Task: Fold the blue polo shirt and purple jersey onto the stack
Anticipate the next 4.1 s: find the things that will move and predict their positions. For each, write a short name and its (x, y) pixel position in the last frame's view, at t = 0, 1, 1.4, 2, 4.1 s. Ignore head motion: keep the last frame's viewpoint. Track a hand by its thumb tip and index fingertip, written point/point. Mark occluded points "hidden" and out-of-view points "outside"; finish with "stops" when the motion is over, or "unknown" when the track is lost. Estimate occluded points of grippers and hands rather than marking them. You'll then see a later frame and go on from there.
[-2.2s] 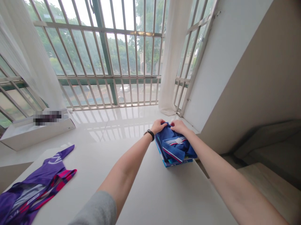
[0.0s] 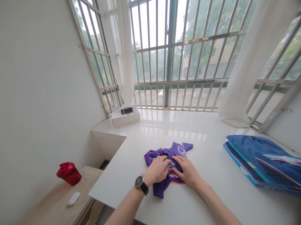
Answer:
purple jersey with pink-striped sleeve: (168, 166) (178, 164) (177, 162) (177, 162) (183, 166)
left hand: (169, 168)/(173, 162) (165, 148)/(169, 149) (160, 142)/(160, 150) (167, 152)/(165, 146) (151, 153)/(157, 152)
right hand: (173, 168)/(171, 158) (193, 153)/(191, 150) (196, 149)/(193, 148) (190, 153)/(190, 158) (219, 152)/(218, 149)

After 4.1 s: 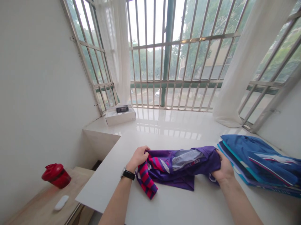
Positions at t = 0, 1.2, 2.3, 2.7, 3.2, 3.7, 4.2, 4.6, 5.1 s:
purple jersey with pink-striped sleeve: (178, 167) (178, 165) (191, 214) (166, 215) (173, 198) (172, 196) (171, 197) (171, 197) (165, 197)
left hand: (146, 154)/(151, 152) (147, 150)/(149, 150) (100, 134)/(107, 137) (139, 159)/(141, 156) (156, 167)/(157, 159) (147, 155)/(147, 146) (174, 208)/(171, 186) (145, 173)/(143, 162) (115, 142)/(118, 137)

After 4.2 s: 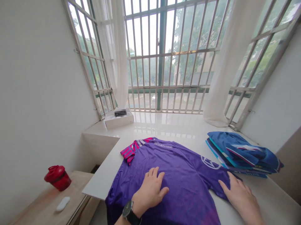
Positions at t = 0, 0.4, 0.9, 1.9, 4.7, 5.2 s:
purple jersey with pink-striped sleeve: (165, 181) (165, 181) (161, 184) (169, 176) hidden hidden
left hand: (168, 190)/(165, 175) (144, 167)/(142, 158) (117, 141)/(119, 137) (160, 151)/(155, 142) unknown
right hand: (223, 179)/(229, 174) (209, 174)/(212, 169) (179, 175)/(183, 164) (177, 151)/(181, 145) unknown

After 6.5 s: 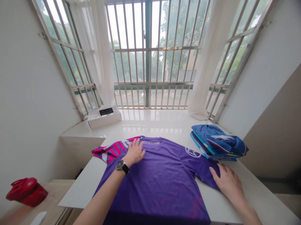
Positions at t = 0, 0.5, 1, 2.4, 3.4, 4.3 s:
purple jersey with pink-striped sleeve: (153, 179) (148, 176) (145, 173) (145, 177) (145, 171) (145, 174)
left hand: (145, 151)/(143, 142) (181, 162)/(179, 152) unknown
right hand: (210, 167)/(215, 164) (204, 157)/(204, 156) (181, 139)/(178, 141) (176, 142)/(177, 144) (176, 143)/(176, 145) (174, 144)/(172, 142)

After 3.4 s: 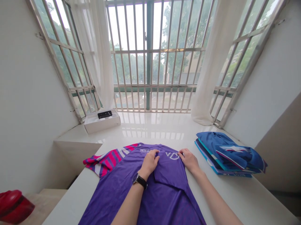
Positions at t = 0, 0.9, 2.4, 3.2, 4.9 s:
purple jersey with pink-striped sleeve: (143, 186) (143, 190) (148, 184) (148, 176) (148, 192)
left hand: (158, 157)/(160, 153) (157, 157)/(154, 148) (166, 162)/(163, 152) unknown
right hand: (179, 153)/(179, 155) (177, 155)/(175, 152) (179, 162)/(180, 160) (179, 166)/(187, 176) outside/(206, 221)

